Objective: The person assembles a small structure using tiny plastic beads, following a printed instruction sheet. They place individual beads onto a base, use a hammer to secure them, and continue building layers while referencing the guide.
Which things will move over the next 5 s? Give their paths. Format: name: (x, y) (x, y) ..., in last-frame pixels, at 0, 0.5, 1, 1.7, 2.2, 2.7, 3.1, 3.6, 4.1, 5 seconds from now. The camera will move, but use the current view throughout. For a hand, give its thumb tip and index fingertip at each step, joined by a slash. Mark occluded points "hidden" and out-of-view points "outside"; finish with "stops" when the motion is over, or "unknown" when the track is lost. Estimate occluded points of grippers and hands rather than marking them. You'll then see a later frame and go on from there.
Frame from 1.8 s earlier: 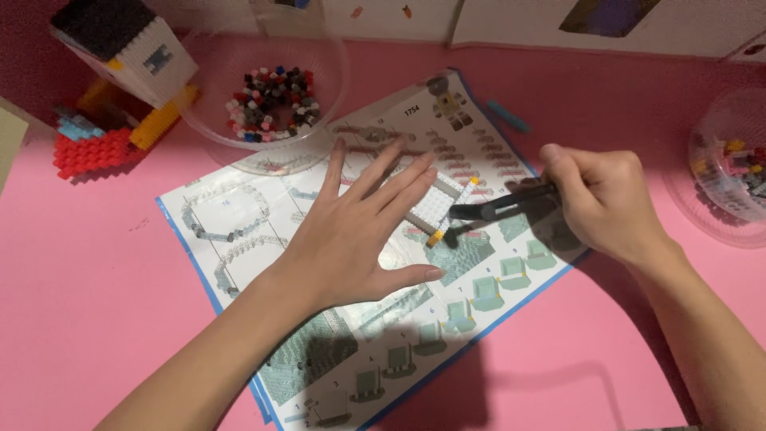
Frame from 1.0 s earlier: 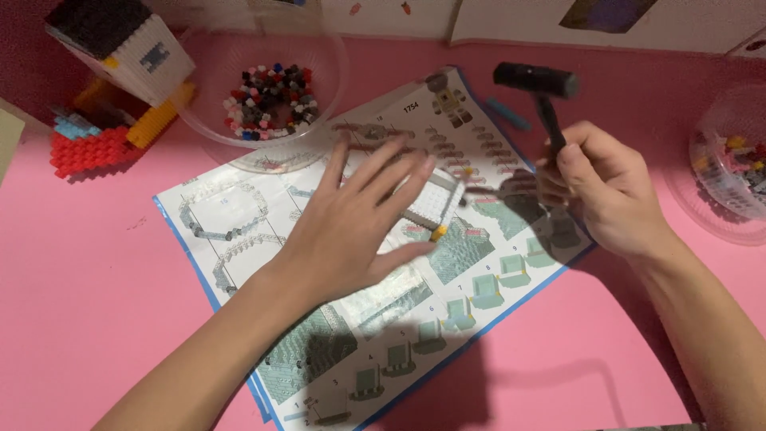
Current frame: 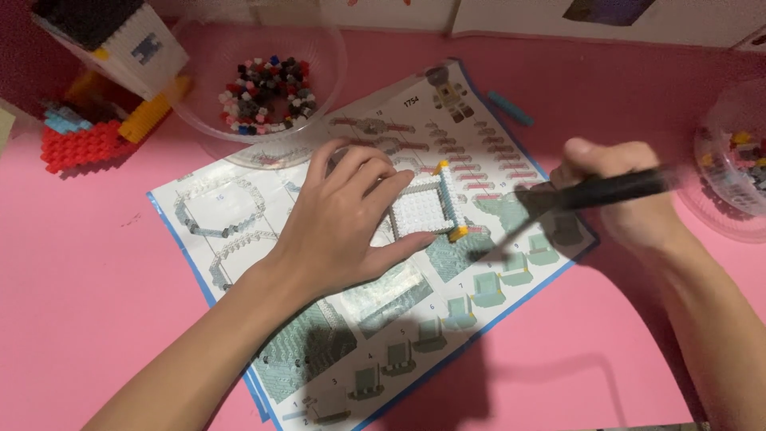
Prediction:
small black hammer: (604, 192) (563, 186) (671, 210) (551, 224) (516, 220) (546, 215) (666, 196) (527, 187) (499, 205) (595, 164)
right hand: (565, 142)/(591, 200) (569, 148)/(585, 191) (600, 140)/(629, 180) (558, 156)/(600, 199) (550, 161)/(600, 211) (556, 155)/(590, 203) (598, 139)/(621, 183) (557, 143)/(588, 196) (536, 152)/(543, 216) (600, 132)/(623, 166)

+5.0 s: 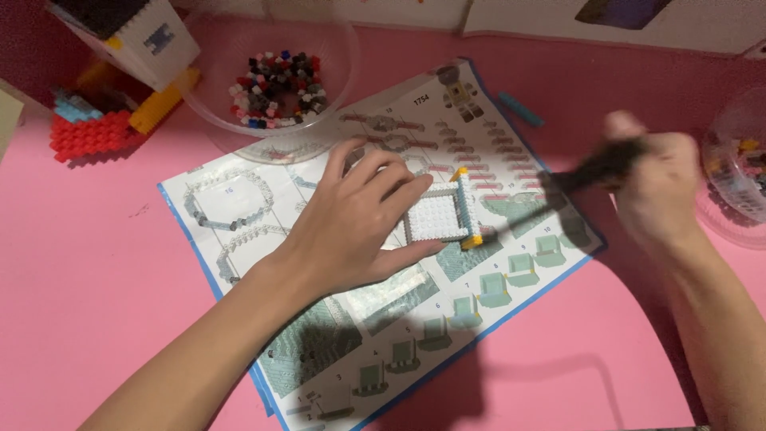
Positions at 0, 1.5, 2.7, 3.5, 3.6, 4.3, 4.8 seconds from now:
small black hammer: (604, 165) (507, 160) (506, 185) (537, 111) (528, 116) (506, 139) (498, 140)
white block structure with yellow corners: (438, 214) (434, 213) (436, 217) (435, 203) (442, 189) (445, 171) (445, 171)
left hand: (446, 245)/(426, 186) (442, 244)/(426, 184) (443, 249)/(426, 188) (436, 232)/(432, 174) (415, 197)/(424, 167) (452, 233)/(413, 217) (450, 257)/(454, 227)
right hand: (611, 134)/(633, 168) (572, 130)/(600, 180) (567, 135)/(603, 187) (600, 118)/(593, 165) (566, 125)/(581, 159) (577, 159)/(576, 171) (525, 212)/(540, 224)

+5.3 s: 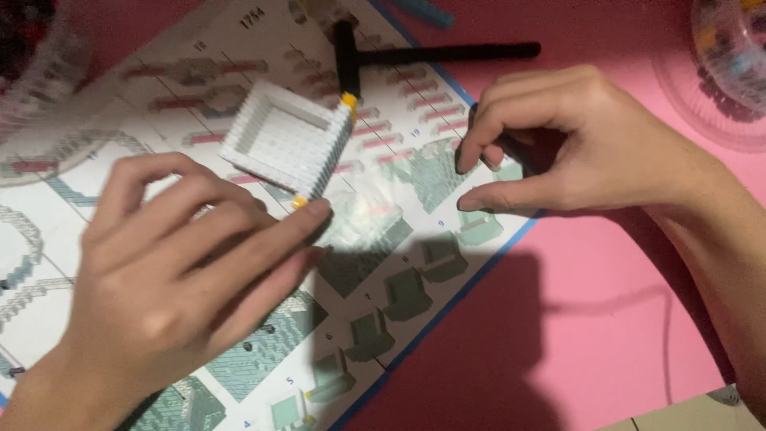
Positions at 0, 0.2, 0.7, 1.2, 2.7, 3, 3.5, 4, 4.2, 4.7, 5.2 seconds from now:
printed instruction sheet: (203, 233) (203, 233) (203, 233) (203, 233) (184, 253) (194, 251) (197, 248) (202, 249) (197, 247) (193, 246) (192, 244)
left hand: (317, 243)/(317, 213) (319, 235)/(308, 204) (285, 215)/(275, 173) (322, 291)/(285, 178) (378, 341)/(391, 310) (383, 342)/(387, 313) (386, 348)/(395, 307) (378, 344)/(406, 303) stops
right hand: (461, 211)/(469, 176) (462, 214)/(468, 179) (457, 224)/(464, 183) (441, 155)/(522, 86) (519, 271)/(476, 218) (532, 277)/(485, 218) (538, 282)/(492, 210) (552, 282)/(508, 214) (551, 280)/(508, 211) (556, 284)/(513, 209) (556, 281)/(517, 207)

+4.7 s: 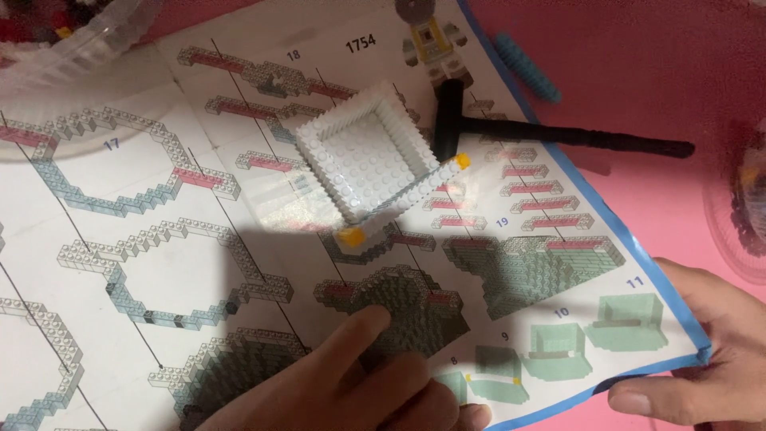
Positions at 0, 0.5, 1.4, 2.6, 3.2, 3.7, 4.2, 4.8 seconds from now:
printed instruction sheet: (264, 287) (263, 283) (329, 357) stops
small grey brick: hidden hidden hidden (585, 321) outside stops
left hand: outside/(475, 399) outside/(471, 397) (424, 371)/(428, 385) outside/(421, 354) (418, 377)/(374, 370) (389, 361)/(407, 323) (385, 378)/(408, 335) (92, 17)/outside

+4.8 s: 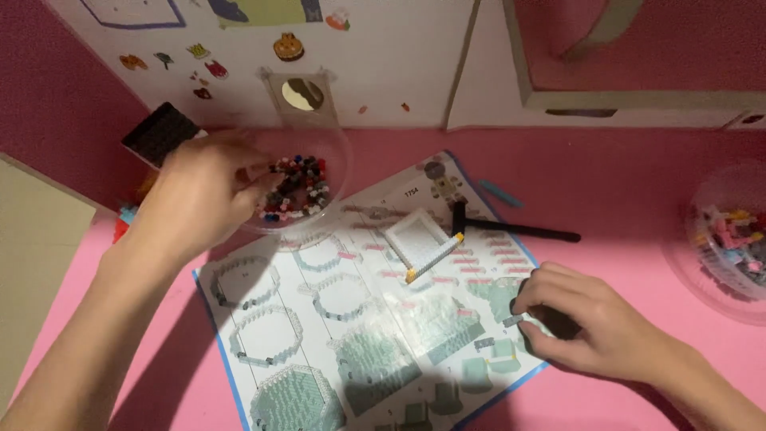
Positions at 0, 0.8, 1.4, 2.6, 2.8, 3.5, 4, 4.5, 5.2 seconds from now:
small grey brick: (483, 344) (483, 344) (483, 344) (483, 344) (483, 344) (483, 344) (483, 344) (458, 319) hidden
small grey brick: (512, 321) (509, 320) (509, 320) (509, 320) (509, 320) (509, 320) (500, 312) (512, 301) (484, 320)
left hand: (279, 180)/(286, 166) (303, 181)/(310, 177) (305, 173)/(299, 183) (296, 178)/(305, 175) (288, 170)/(301, 162) (285, 162)/(284, 168) (444, 345)/(439, 350) (472, 332)/(452, 318) (467, 323)/(451, 336)
right hand: (519, 325)/(518, 320) (512, 342)/(497, 293) (511, 345)/(499, 293) (512, 344)/(503, 310) (513, 343)/(504, 310) (511, 342)/(500, 309) (513, 322)/(497, 308) (525, 309)/(515, 297) (496, 333)/(484, 312)

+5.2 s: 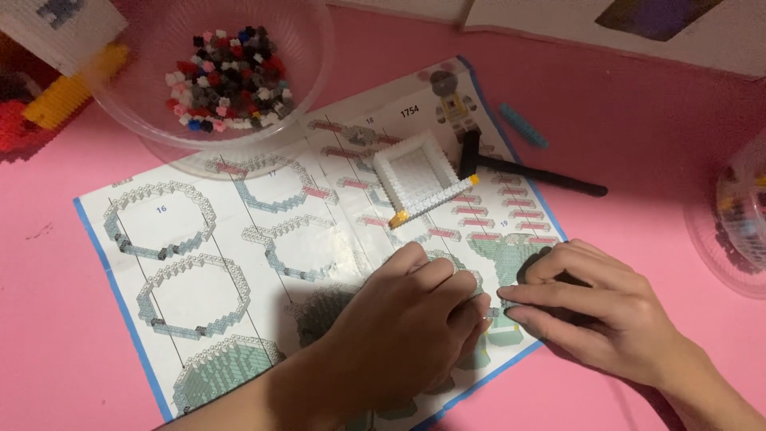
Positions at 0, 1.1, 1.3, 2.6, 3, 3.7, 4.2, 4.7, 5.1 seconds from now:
small grey brick: (506, 304) (498, 305) (495, 305) (491, 319) (498, 311) (489, 304) stops
left hand: (487, 308)/(463, 318) (468, 302)/(456, 332) (468, 311)/(464, 330) (445, 285)/(456, 290) (468, 312)/(451, 314) (464, 309)/(444, 315) (466, 300)/(440, 316) (464, 296)/(433, 319) (473, 294)/(431, 326)
right hand: (512, 315)/(501, 292) (508, 311)/(499, 295) (506, 315)/(497, 301) (499, 323)/(487, 304) (501, 320)/(493, 296) (501, 311)/(489, 296) (502, 309)/(489, 296) (496, 309)/(486, 296) (490, 324)/(483, 298)

